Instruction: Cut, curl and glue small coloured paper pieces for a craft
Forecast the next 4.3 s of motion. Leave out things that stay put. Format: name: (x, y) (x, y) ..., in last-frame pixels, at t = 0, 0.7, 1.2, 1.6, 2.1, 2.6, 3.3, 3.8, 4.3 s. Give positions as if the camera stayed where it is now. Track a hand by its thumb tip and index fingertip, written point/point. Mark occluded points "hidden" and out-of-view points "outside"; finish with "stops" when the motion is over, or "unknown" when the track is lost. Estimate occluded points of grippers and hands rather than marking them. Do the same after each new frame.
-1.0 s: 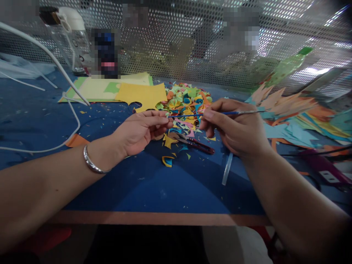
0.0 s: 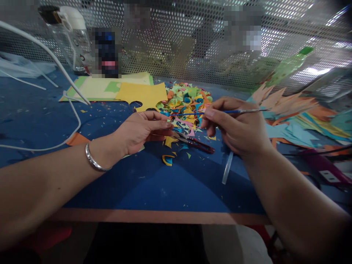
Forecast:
thin blue metal-tipped craft tool: (219, 112) (196, 139) (187, 161) stops
small yellow and blue paper flower: (171, 123) (170, 124) (178, 131) (178, 135) (173, 128) (170, 123) (180, 134) stops
left hand: (172, 124)/(168, 122) (172, 122)/(166, 122) (177, 132)/(173, 132) (185, 139)/(175, 137) (175, 128)/(171, 128) (171, 125)/(168, 122) (177, 137)/(175, 138) (173, 159)/(168, 156) (177, 156)/(171, 159)
right hand: (203, 111)/(207, 120) (187, 142)/(189, 143) (184, 134)/(180, 130) (183, 137)/(177, 137) (190, 132)/(189, 131) (193, 145)/(195, 145) (187, 136)/(188, 136) (188, 136)/(191, 138) (186, 138)/(190, 141)

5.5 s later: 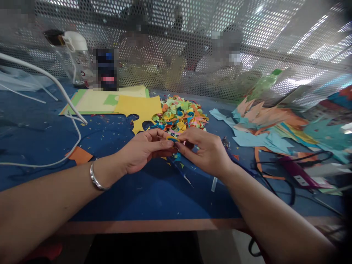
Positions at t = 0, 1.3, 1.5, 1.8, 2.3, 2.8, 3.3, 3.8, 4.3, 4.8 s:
left hand: (176, 144)/(169, 140) (177, 142)/(168, 144) (176, 142)/(168, 144) (177, 143)/(169, 144) (176, 143)/(170, 144) (176, 147)/(170, 146) (177, 149)/(170, 149) (174, 148)/(170, 145) (172, 147)/(170, 145) (171, 149)/(168, 148)

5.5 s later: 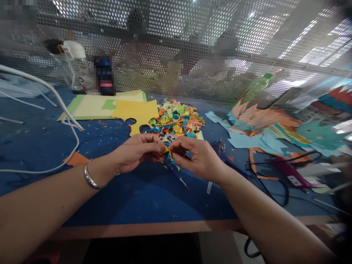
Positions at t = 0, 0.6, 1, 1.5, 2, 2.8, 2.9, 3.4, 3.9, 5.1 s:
small yellow and blue paper flower: (167, 150) (162, 164) (163, 165) (169, 149) (169, 149) (169, 150) (169, 150) (168, 150) (167, 152) (167, 148)
left hand: (168, 148)/(161, 149) (165, 163)/(163, 161) (169, 158)/(164, 158) (156, 144)/(161, 145) (161, 148)/(166, 149) (163, 152)/(164, 150) (165, 153)/(163, 151) (164, 152)/(162, 152) (161, 155)/(163, 155) (166, 152)/(163, 151)
right hand: (173, 154)/(170, 155) (168, 166)/(163, 162) (168, 168)/(164, 165) (174, 153)/(173, 152) (175, 152)/(173, 151) (174, 153)/(173, 152) (175, 154)/(173, 153) (173, 153)/(172, 153) (172, 154)/(170, 155) (173, 149)/(167, 150)

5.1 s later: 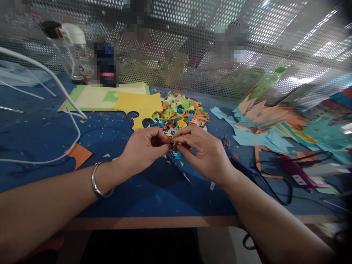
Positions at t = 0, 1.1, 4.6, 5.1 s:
dark blue hot glue gun: (230, 155) (230, 155) (226, 169) (226, 169)
small yellow and blue paper flower: (172, 143) (168, 145) (175, 151) (175, 151)
left hand: (171, 147)/(167, 146) (168, 149)/(165, 150) (173, 156)/(169, 150) (173, 156)/(169, 150)
right hand: (178, 143)/(172, 144) (175, 146)/(170, 151) (213, 178)/(221, 186) (214, 179)/(221, 186)

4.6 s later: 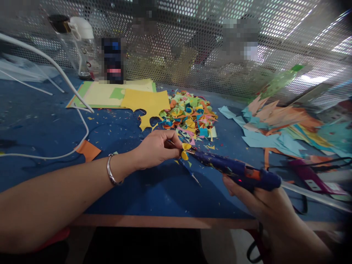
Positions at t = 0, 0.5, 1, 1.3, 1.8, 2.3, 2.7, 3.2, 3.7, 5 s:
dark blue hot glue gun: (239, 171) (238, 171) (244, 169) (259, 162) (236, 155) (242, 161) (252, 171) stops
small yellow and blue paper flower: (185, 151) (185, 151) (186, 152) (184, 146) (174, 126) (175, 128) (175, 130) (176, 133) stops
left hand: (183, 156)/(179, 150) (183, 156)/(179, 150) (186, 158)/(180, 150) (186, 149)/(177, 143) (175, 131)/(168, 125) (174, 132)/(169, 127) (174, 133)/(169, 128) (175, 134)/(170, 129) stops
right hand: (223, 180)/(232, 188) (224, 181)/(231, 188) (226, 177)/(238, 193) (237, 169)/(238, 175) (238, 162)/(241, 154) (199, 156)/(194, 154) (189, 157)/(187, 157) (188, 155)/(182, 155) (188, 155)/(186, 157) (178, 161)/(169, 164)

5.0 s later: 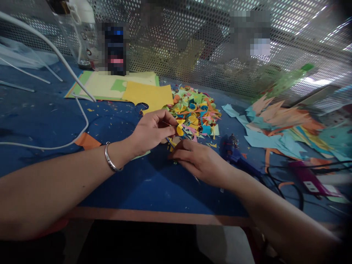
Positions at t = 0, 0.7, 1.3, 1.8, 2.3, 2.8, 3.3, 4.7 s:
small yellow and blue paper flower: (180, 130) (183, 133) (188, 139) (188, 136) (188, 136) (187, 136) stops
tiny pale green paper piece: hidden (187, 150) (196, 140) (194, 137) (193, 136) stops
left hand: (179, 131)/(174, 126) (182, 135)/(176, 129) (183, 144)/(180, 139) (182, 141)/(179, 138) (180, 139)/(178, 139) (180, 139)/(178, 140) (179, 140)/(178, 141) (180, 138)/(176, 138)
right hand: (180, 158)/(170, 160) (191, 152)/(188, 153) (199, 140)/(200, 143) (199, 136)/(201, 141) (198, 137)/(199, 140) (197, 138)/(197, 141) (196, 138)/(196, 141) (196, 139)/(195, 138)

